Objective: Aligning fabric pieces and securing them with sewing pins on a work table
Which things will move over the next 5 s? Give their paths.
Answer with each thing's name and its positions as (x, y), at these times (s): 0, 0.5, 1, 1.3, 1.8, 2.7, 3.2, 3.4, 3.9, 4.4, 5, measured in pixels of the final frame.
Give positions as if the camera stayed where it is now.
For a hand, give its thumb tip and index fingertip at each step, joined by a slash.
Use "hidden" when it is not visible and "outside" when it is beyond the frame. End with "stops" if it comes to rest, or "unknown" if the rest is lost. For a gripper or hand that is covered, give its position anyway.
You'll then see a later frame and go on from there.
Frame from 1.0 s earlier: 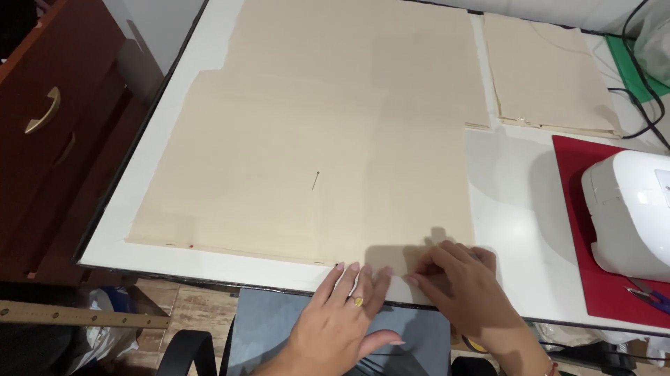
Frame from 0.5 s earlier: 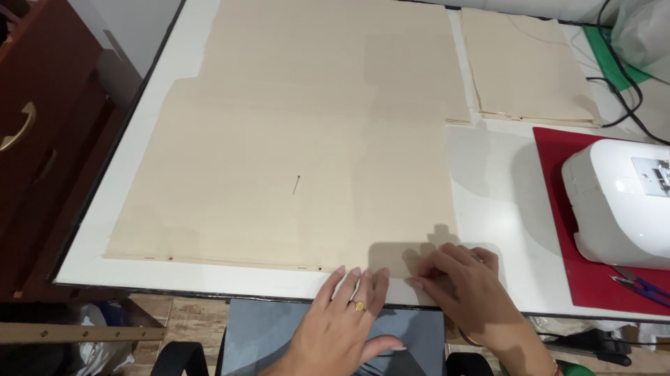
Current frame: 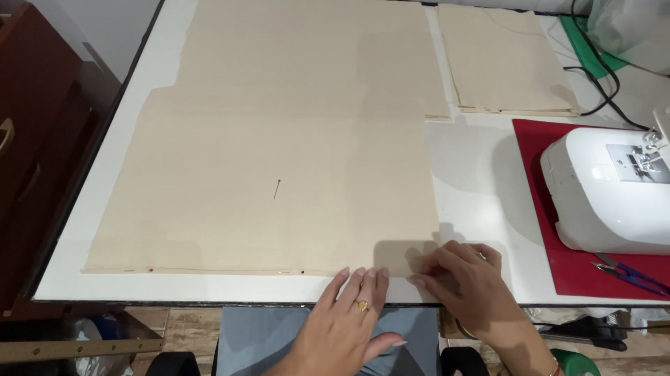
black-headed sewing pin: (277, 189) (277, 189) (277, 189) (277, 189) (277, 189) (366, 189) (439, 271) hidden hidden hidden hidden
left hand: (408, 343)/(384, 272) (426, 348)/(402, 272) (437, 347)/(418, 272) (442, 343)/(427, 271) (450, 335)/(436, 273) (446, 329)/(434, 275) (448, 334)/(430, 268) (447, 339)/(427, 274) (436, 342)/(414, 292) (437, 344)/(416, 288) (444, 340)/(420, 282)
right hand: (417, 277)/(428, 278) (429, 277)/(441, 275) (435, 272)/(445, 276) (440, 270)/(453, 275) (367, 202)/(358, 200) (382, 194)/(370, 190) (457, 281)/(444, 274) (450, 287)/(440, 271) (446, 288)/(438, 267) (448, 287)/(439, 270) (452, 292)/(443, 273)

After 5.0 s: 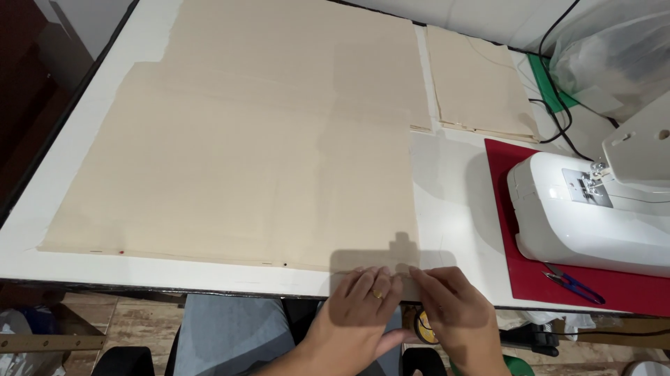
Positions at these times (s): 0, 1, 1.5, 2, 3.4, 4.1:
large beige fabric panel with pinned hem: (253, 170) (253, 170) (253, 170) (253, 170) (373, 204) (335, 231)
left hand: (414, 336)/(396, 279) (407, 337)/(389, 290) (408, 336)/(386, 290) (408, 335)/(390, 288) (263, 341)/(277, 281) (281, 307)/(289, 287)
right hand: (423, 291)/(416, 273) (422, 277)/(409, 266) (419, 277)/(405, 267) (410, 280)/(408, 261) (550, 121)/(547, 117) (340, 350)/(331, 338)

